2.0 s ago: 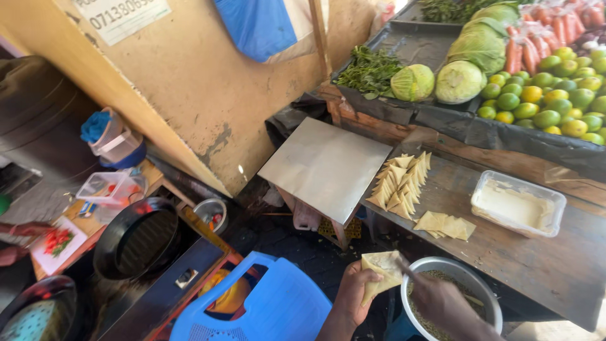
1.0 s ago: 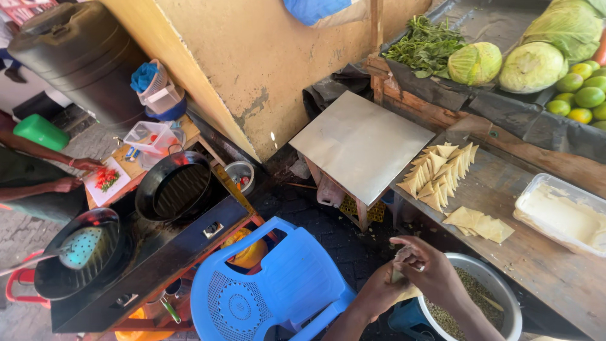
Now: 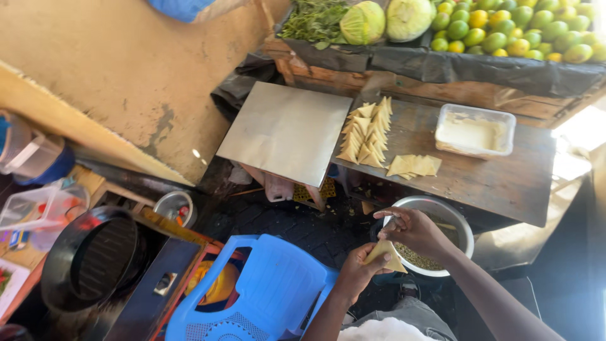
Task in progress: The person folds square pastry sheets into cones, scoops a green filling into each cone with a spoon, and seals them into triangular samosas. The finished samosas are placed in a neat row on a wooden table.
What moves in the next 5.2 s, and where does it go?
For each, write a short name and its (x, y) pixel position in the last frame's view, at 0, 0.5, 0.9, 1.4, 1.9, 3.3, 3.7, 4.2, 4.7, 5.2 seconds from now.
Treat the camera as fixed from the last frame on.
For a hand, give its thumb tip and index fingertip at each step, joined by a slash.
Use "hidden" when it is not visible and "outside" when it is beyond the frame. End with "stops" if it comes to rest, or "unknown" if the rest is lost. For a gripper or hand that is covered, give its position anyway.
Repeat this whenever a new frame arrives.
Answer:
triangular samosa pastry: (386, 256) (406, 226) (395, 223) (348, 155) (351, 150) stops
triangular samosa pastry: hidden hidden hidden hidden (393, 166) (382, 215) (357, 246) (362, 251) (359, 232) (364, 235)
small spoon: (444, 225) (444, 225) (444, 225) (444, 225) (444, 225) (444, 225) (444, 225) (444, 225) (431, 231) (427, 231)
left hand: (390, 256)/(393, 247) (406, 228)/(408, 227) (402, 229)/(399, 227) (349, 161)/(344, 162) (346, 160)/(338, 154) (373, 219)/(371, 216) (367, 253)/(366, 250) (370, 271)/(362, 259) (375, 229)/(368, 229) (378, 232)/(371, 233)
right hand: (382, 237)/(375, 218) (419, 233)/(417, 219) (408, 227)/(404, 219) (409, 186)/(405, 176) (385, 177)/(379, 172) (387, 210)/(383, 212) (362, 246)/(360, 231) (360, 258)/(361, 251) (420, 230)/(419, 218) (432, 225)/(429, 217)

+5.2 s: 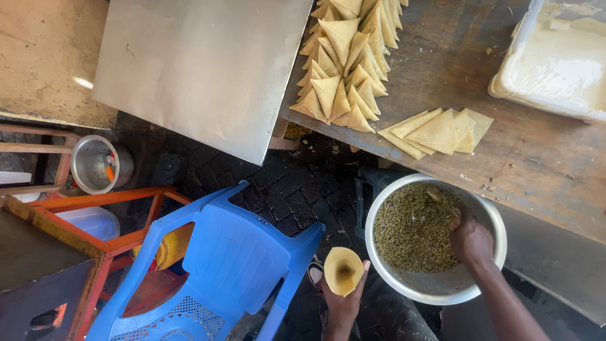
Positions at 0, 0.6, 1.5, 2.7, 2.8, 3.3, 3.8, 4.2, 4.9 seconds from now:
triangular samosa pastry: (343, 270) (354, 265) (386, 251) (374, 247) (378, 248) (420, 321) outside outside outside
small spoon: (445, 205) (421, 220) (433, 262) (436, 261) (435, 255) (443, 263) stops
left hand: (368, 267)/(356, 265) (371, 269)/(356, 253) (398, 264)/(390, 246) (384, 257)/(383, 242) (390, 261)/(386, 243) outside/(426, 320) outside outside outside
right hand: (459, 221)/(457, 203) (425, 227)/(416, 220) (454, 286)/(441, 263) (453, 266)/(441, 249) (446, 268)/(433, 248) outside outside outside outside

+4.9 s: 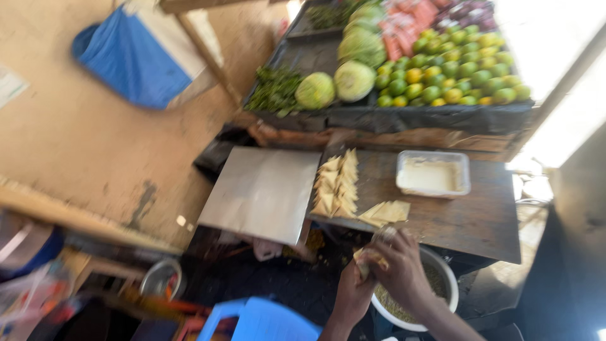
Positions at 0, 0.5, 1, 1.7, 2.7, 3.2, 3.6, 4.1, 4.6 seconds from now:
triangular samosa pastry: (365, 262) (338, 279) (335, 275) (383, 252) (337, 292) (371, 237) (351, 254) (332, 285) (332, 286)
left hand: (378, 274)/(378, 262) (335, 276)/(345, 269) (332, 271)/(338, 264) (389, 257)/(377, 245) (347, 292)/(329, 284) (372, 244)/(368, 232) (349, 260)/(355, 242) (326, 301)/(335, 275) (330, 301)/(334, 279)
right hand: (364, 263)/(362, 249) (342, 266)/(335, 249) (358, 278)/(356, 263) (405, 253)/(405, 245) (407, 176)/(406, 179) (421, 191)/(407, 192) (406, 271)/(377, 245) (376, 295)/(360, 280) (363, 296)/(335, 266)

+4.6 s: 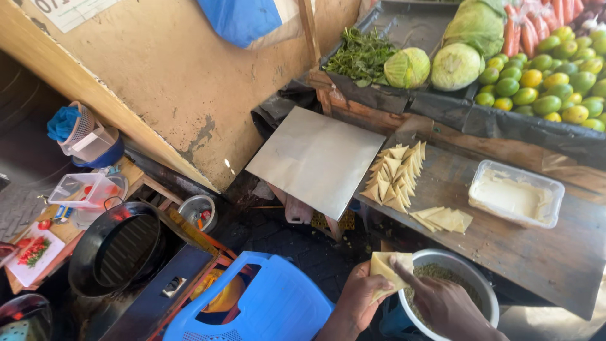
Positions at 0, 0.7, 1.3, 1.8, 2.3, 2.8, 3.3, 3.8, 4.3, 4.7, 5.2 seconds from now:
triangular samosa pastry: (390, 271) (390, 268) (387, 271) (394, 272) (387, 273) (395, 277) (401, 279) (391, 274) (412, 296) (409, 295) (400, 265)
left hand: (386, 285)/(393, 264) (390, 278)/(397, 262) (388, 285)/(393, 268) (390, 284)/(395, 266) (386, 283)/(391, 262) (408, 285)/(411, 272) (405, 286)/(410, 277) (393, 276)/(400, 267) (416, 295)/(419, 288) (412, 295)/(418, 289) (398, 269)/(400, 258)
right hand: (418, 290)/(399, 253) (418, 297)/(392, 259) (426, 289)/(406, 255) (425, 291)/(407, 254) (424, 281)/(409, 271) (397, 275)/(396, 264) (401, 266)/(401, 251) (402, 285)/(402, 248) (411, 278)/(403, 250) (410, 272)/(401, 253) (420, 276)/(418, 250)

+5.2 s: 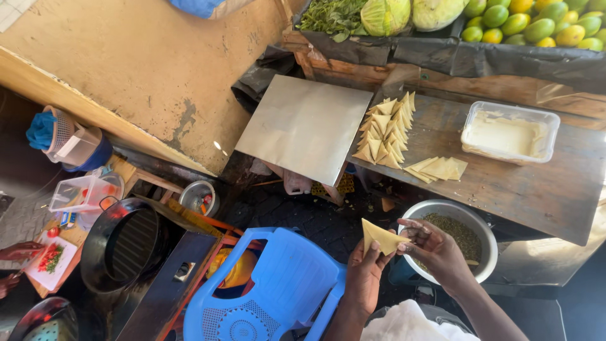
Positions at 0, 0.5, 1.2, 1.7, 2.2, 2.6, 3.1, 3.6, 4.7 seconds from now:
triangular samosa pastry: (382, 238) (398, 249) (433, 240) (454, 212) (399, 149) (382, 126) (387, 99) (395, 91) (404, 100)
folded pastry sheet: (438, 169) (438, 169) (438, 169) (438, 169) (438, 169) (438, 169) (438, 169) (438, 169) (464, 167)
left hand: (378, 243)/(381, 230) (415, 256)/(404, 241) (434, 255)/(435, 244) (461, 236)/(456, 226) (398, 163)/(393, 165) (381, 136)/(374, 138) (383, 111)/(376, 112) (391, 107)/(384, 103) (277, 254)/(276, 252)
right hand: (402, 246)/(400, 219) (422, 245)/(425, 213) (454, 241)/(450, 212) (471, 215)/(464, 197) (457, 180)/(443, 163) (443, 176)/(437, 167) (433, 172)/(434, 167) (431, 174)/(432, 167) (468, 156)/(471, 155)

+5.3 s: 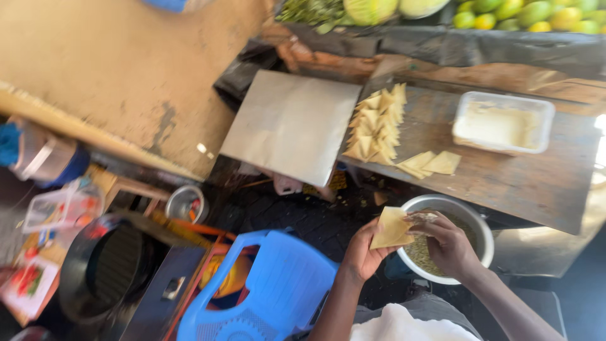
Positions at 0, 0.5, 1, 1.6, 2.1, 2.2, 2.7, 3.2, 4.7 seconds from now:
folded pastry sheet: (393, 228) (442, 228) (377, 243) (413, 205) (400, 242) (402, 245) (405, 248) (458, 210) (458, 209)
small spoon: (458, 247) (458, 247) (458, 247) (441, 251) (437, 224) (433, 234) (456, 238) (477, 210) (482, 210)
left hand: (375, 223)/(396, 212) (441, 244)/(439, 219) (397, 248)/(386, 240) (434, 211)/(414, 201) (416, 245)/(402, 240) (417, 247)/(403, 243) (412, 260)/(405, 247) (478, 222)/(469, 210) (463, 219)/(460, 200)
right hand: (426, 237)/(406, 227) (441, 231)/(443, 222) (430, 206)/(426, 200) (446, 250)/(449, 250) (445, 228)/(437, 220) (441, 238)/(433, 232) (469, 248)/(459, 247) (517, 239)/(495, 215) (516, 220)/(497, 208)

